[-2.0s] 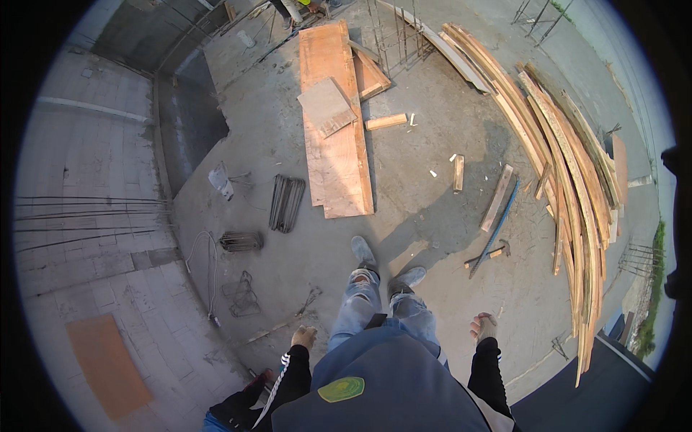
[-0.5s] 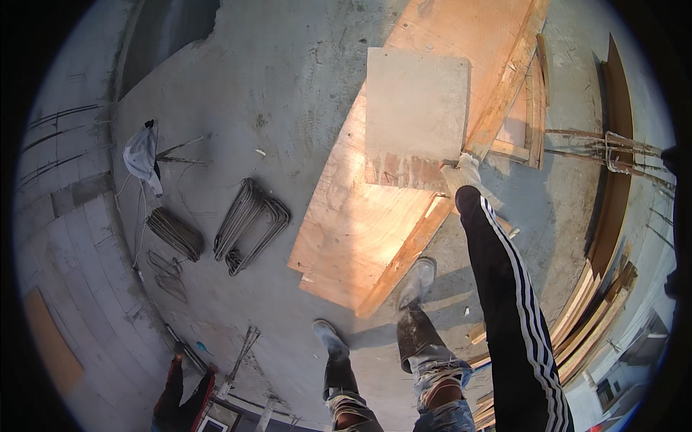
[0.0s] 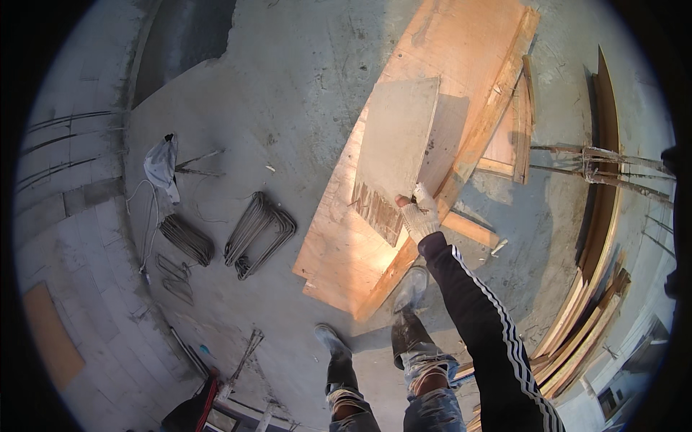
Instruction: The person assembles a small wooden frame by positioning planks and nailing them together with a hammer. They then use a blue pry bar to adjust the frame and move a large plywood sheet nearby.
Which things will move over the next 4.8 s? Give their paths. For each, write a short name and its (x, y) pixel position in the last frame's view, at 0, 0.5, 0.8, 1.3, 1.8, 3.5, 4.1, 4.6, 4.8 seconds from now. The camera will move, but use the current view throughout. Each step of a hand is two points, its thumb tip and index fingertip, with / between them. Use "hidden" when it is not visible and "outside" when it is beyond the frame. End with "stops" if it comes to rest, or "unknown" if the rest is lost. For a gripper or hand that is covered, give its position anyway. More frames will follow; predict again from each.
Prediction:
small plywood piece: (396, 154) outside outside outside hidden outside outside outside outside
left hand: outside outside/(233, 404) outside outside unknown
right hand: (399, 197)/(406, 195) outside outside outside unknown

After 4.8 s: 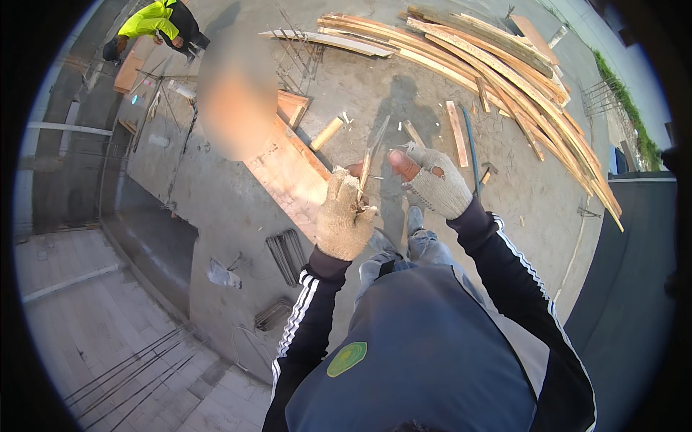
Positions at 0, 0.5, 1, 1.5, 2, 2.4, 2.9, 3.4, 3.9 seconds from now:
small plywood piece: (371, 154) (363, 182) (429, 182) (496, 229) (530, 113) (521, 67) (521, 67) (521, 67) hidden
long plywood sheet with timber batten: (276, 160) (276, 160) (276, 160) (276, 160) (276, 160) (276, 160) (276, 160) (276, 160) (298, 183)
left hand: (371, 212)/(363, 174) (404, 214)/(401, 206) (418, 153)/(410, 154) (497, 142)/(491, 133) (331, 253)/(329, 257) (371, 312)/(370, 315) (350, 297)/(347, 302) (314, 243)/(307, 250) (315, 235)/(314, 235)
right hand: (389, 161)/(395, 174) (428, 196)/(422, 202) (480, 195)/(478, 199) (524, 233)/(522, 232) (566, 127)/(561, 127) (479, 119)/(475, 120) (476, 236)/(478, 234) (490, 287)/(491, 285) (474, 280)/(476, 284)

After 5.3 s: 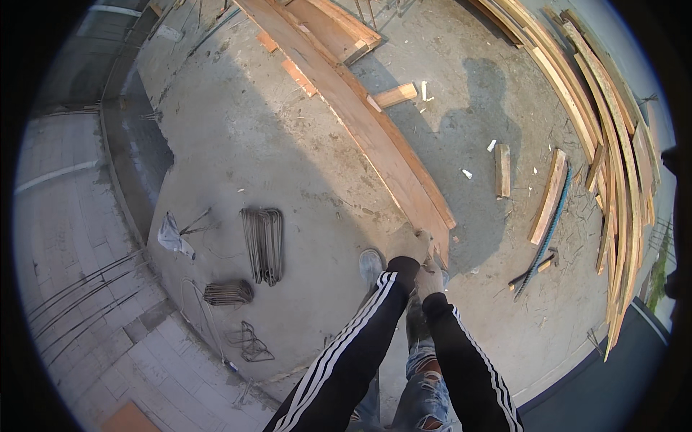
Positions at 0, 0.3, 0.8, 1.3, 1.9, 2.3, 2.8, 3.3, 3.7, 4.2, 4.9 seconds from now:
long plywood sheet with timber batten: (351, 113) (358, 114) (371, 118) (413, 138) (449, 185) (449, 193) (444, 193) (442, 189) (445, 188) stops
left hand: (421, 233)/(412, 236) (421, 234)/(412, 238) (449, 280)/(438, 280) (472, 298)/(461, 287) (462, 256)/(463, 248) (462, 255)/(464, 250) (465, 254)/(469, 247) (469, 246)/(472, 243) (473, 245)/(475, 241) (459, 253)/(465, 249) (468, 246)/(471, 242)
right hand: (419, 264)/(415, 260) (439, 257)/(427, 249) (454, 290)/(446, 282) (493, 299)/(491, 296) (482, 300)/(470, 296) (475, 299)/(466, 297) (477, 296)/(469, 295) (486, 291)/(477, 294) (491, 286)/(483, 288) (499, 291)/(498, 292) (502, 274)/(499, 275)

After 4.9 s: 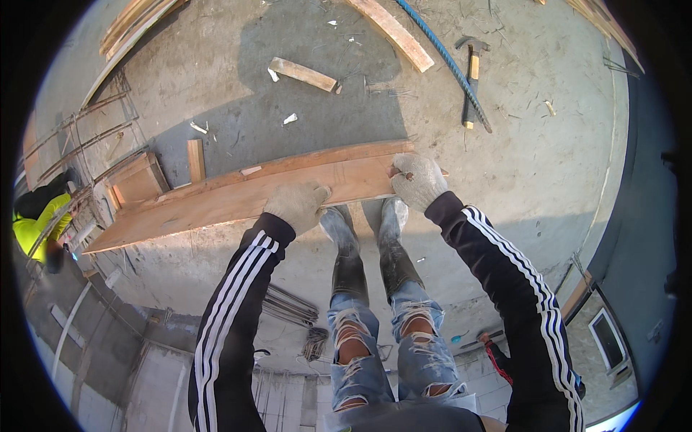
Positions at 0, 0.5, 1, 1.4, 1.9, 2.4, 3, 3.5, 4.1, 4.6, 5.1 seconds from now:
long plywood sheet with timber batten: (251, 197) (254, 195) (246, 192) (248, 195) (246, 197) (251, 193) (244, 208) (227, 211) (306, 218) (354, 200) (346, 201)
left hand: (317, 208)/(323, 195) (312, 210)/(321, 193) (314, 200)/(315, 186) (316, 203)/(321, 189) (318, 206)/(323, 192) (317, 211)/(324, 196) (192, 240)/(190, 205) (181, 238)/(184, 234) (305, 244)/(304, 242) (344, 227)/(343, 216) (348, 229)/(346, 217)
right hand: (396, 171)/(396, 173) (391, 170)/(393, 173) (403, 173)/(400, 172) (400, 166)/(397, 166) (402, 125)/(400, 127) (424, 127)/(433, 115) (387, 220)/(378, 206) (393, 215)/(387, 207) (528, 202)/(522, 191) (462, 221)/(458, 218) (386, 234)/(383, 226)

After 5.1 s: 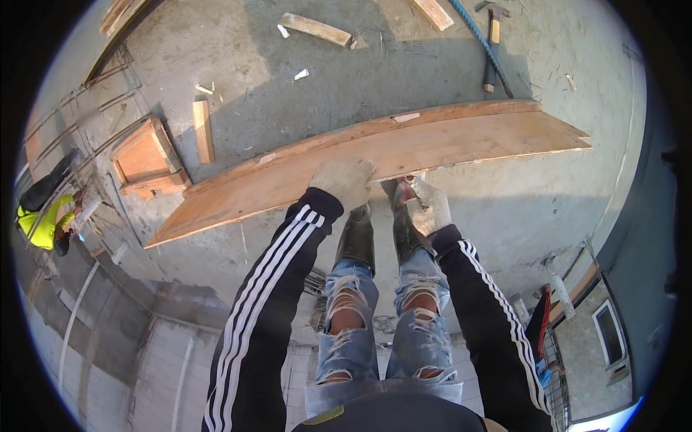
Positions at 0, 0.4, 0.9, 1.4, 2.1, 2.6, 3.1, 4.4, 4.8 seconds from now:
long plywood sheet with timber batten: (362, 154) (357, 140) (357, 134) (357, 139) (361, 146) (356, 163) (338, 166) (409, 141) (402, 139)
left hand: (364, 184)/(362, 172) (356, 159)/(364, 142) (358, 159)/(362, 145) (360, 166)/(363, 157) (362, 177)/(369, 165) (368, 200)/(373, 182) (308, 190)/(314, 163) (347, 178)/(344, 170) (352, 177)/(350, 164)
right hand: (404, 192)/(401, 183) (403, 167)/(398, 171) (400, 157)/(401, 167) (405, 165)/(404, 177) (398, 155)/(406, 153) (447, 17)/(447, 25) (428, 180)/(421, 168) (522, 187)/(525, 181) (404, 196)/(402, 190)

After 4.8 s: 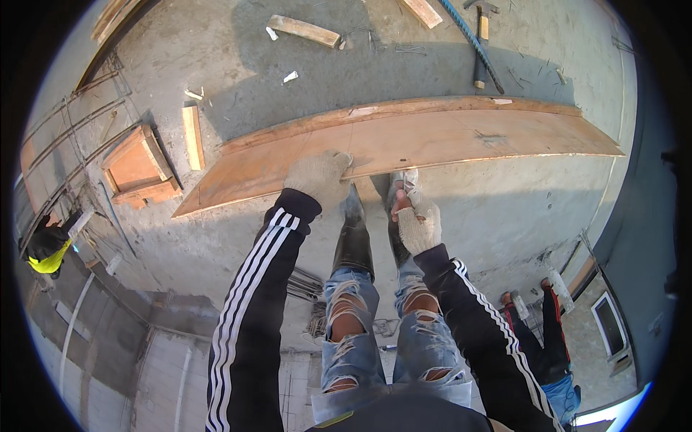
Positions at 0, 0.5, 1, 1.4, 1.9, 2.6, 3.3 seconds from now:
long plywood sheet with timber batten: (395, 138) (392, 128) (383, 121) (387, 114) (408, 105) stops
left hand: (344, 179)/(341, 165) (342, 163)/(340, 144) (341, 156)/(338, 143) (337, 150)/(335, 133) (367, 128)/(358, 118) (363, 133)/(360, 118) (362, 134)/(356, 125)
right hand: (398, 196)/(396, 190) (402, 177)/(397, 174) (407, 162)/(403, 163) (395, 146)/(393, 151) (399, 140)/(396, 147) (394, 149)/(390, 155) (391, 131)/(385, 135)

